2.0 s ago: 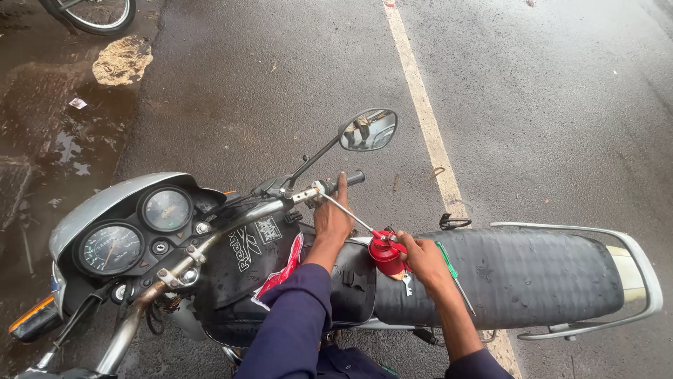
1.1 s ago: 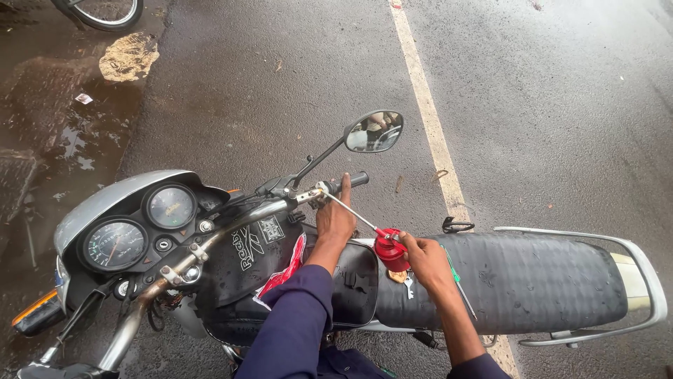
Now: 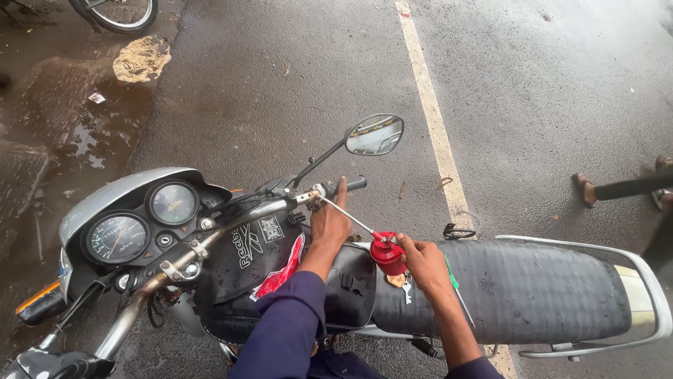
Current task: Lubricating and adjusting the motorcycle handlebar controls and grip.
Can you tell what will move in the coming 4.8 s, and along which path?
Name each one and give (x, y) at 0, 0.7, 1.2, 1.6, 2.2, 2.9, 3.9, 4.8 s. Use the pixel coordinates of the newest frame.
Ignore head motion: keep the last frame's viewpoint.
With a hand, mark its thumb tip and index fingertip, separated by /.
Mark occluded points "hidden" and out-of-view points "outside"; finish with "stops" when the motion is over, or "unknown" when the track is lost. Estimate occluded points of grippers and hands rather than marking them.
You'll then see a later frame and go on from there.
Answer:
red oil can with long spout: (388, 254) (387, 256) (388, 254) (388, 245) (395, 235) (393, 244) (390, 257) (388, 259)
left hand: (339, 213)/(340, 177) (342, 249)/(335, 218) (297, 199)/(300, 193) (280, 193)/(293, 189) (268, 197)/(290, 190) (265, 197)/(293, 191) (260, 190)/(294, 187) (259, 190)/(297, 188)
right hand: (400, 237)/(401, 248) (400, 239)/(399, 251) (403, 237)/(404, 257) (401, 226)/(402, 241) (404, 216)/(410, 233) (405, 225)/(407, 240) (401, 236)/(401, 252) (402, 240)/(401, 253)

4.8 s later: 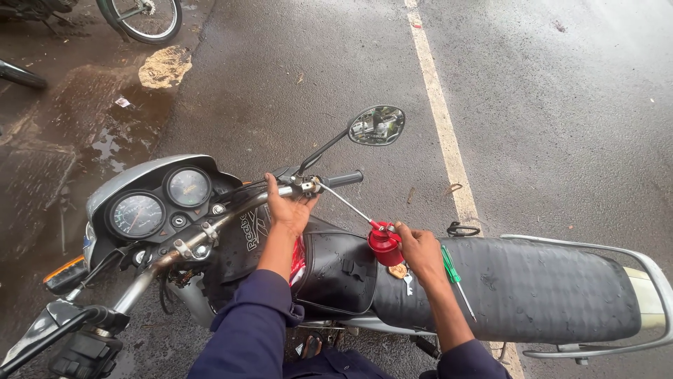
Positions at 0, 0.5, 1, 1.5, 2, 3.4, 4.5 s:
red oil can with long spout: (385, 243) (385, 242) (380, 237) (379, 238) (408, 245) (594, 291) (578, 266)
right hand: (398, 224)/(398, 239) (398, 222)/(398, 238) (391, 214)/(393, 236) (391, 217)/(395, 231) (446, 235)/(435, 259) (599, 298)/(629, 327) (327, 186)/(332, 177)

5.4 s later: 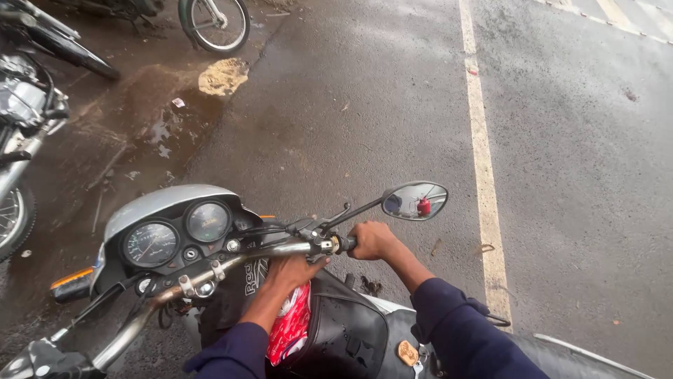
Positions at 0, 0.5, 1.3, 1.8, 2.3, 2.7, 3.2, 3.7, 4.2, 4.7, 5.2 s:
left hand: (328, 262)/(315, 243) (333, 262)/(325, 229) (337, 231)/(326, 236) (331, 231)/(322, 239) (326, 229)/(313, 236) (328, 230)/(317, 237) (329, 231)/(314, 241) (327, 229)/(312, 238) (328, 231)/(315, 239) (330, 230)/(320, 238) (327, 229)/(314, 238)
right hand: (353, 256)/(357, 251) (352, 253)/(356, 247) (348, 248)/(351, 239) (347, 238)/(354, 236) (338, 262)/(348, 255) (340, 250)/(343, 216) (342, 232)/(354, 234) (341, 257)/(342, 244) (340, 267)/(344, 248) (348, 243)/(350, 226) (340, 248)/(341, 242)

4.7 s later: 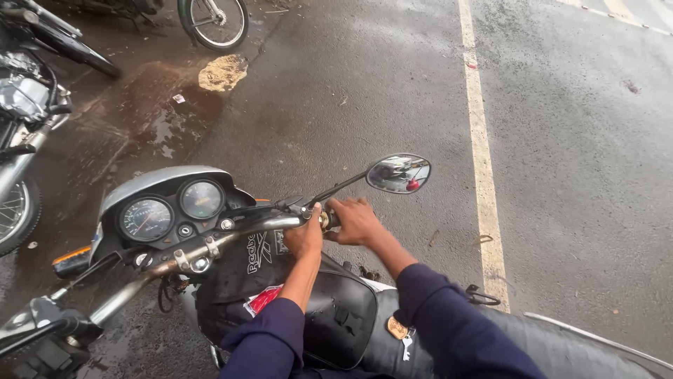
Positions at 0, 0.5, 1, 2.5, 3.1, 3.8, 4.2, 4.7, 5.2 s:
left hand: (318, 205)/(310, 213) (316, 204)/(304, 214) (310, 214)/(312, 216) (298, 210)/(309, 211) stops
right hand: (336, 217)/(338, 201) (329, 223)/(330, 217) (317, 240)/(317, 203) (333, 234)/(332, 199) (319, 235)/(320, 201) (316, 233)/(323, 205) (316, 228)/(323, 201) (317, 231)/(322, 202) (322, 233)/(329, 210)

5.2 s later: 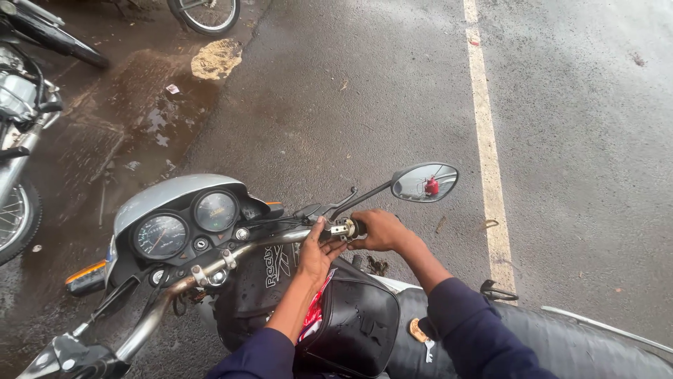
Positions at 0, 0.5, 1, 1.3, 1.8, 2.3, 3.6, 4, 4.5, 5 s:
dark throttle grip tube: (369, 227) (374, 224) (383, 228) stops
black switch housing cover: hidden hidden (457, 344) (457, 344) (457, 340) (454, 343) (434, 327) (422, 330) (363, 232) (347, 234)
right hand: (347, 245)/(352, 219) (359, 255)/(366, 220) (471, 328)/(478, 317) (470, 359)/(477, 336) (461, 362)/(452, 333) (451, 358)/(448, 326) (427, 329)/(434, 311) (433, 322)/(422, 310) (372, 226)/(369, 218) (352, 225)/(356, 218)

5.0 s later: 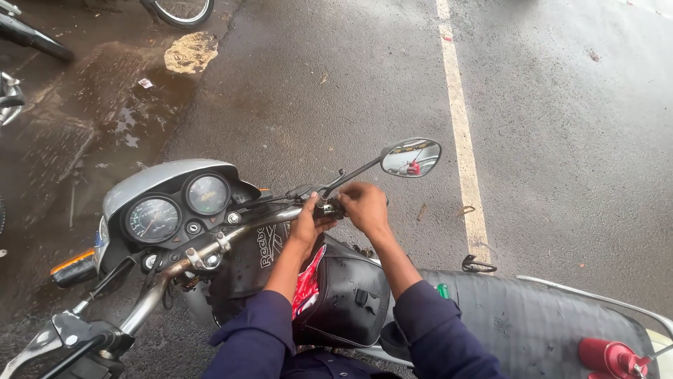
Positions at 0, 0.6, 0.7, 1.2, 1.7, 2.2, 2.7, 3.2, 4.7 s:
left hand: (313, 193)/(329, 200) (314, 194)/(330, 198) (316, 197)/(330, 199) (316, 196)/(326, 201) (316, 201)/(327, 203) (343, 209)/(335, 212) (345, 208)/(337, 213) (360, 200)/(346, 198) (357, 205)/(348, 209)
right hand: (339, 197)/(342, 191) (338, 200)/(341, 196) (337, 202)/(339, 197) (339, 216)/(338, 198) (338, 217)/(332, 190) (341, 218)/(335, 195) (341, 218)/(337, 193) (353, 208)/(349, 187) (351, 207)/(347, 189)

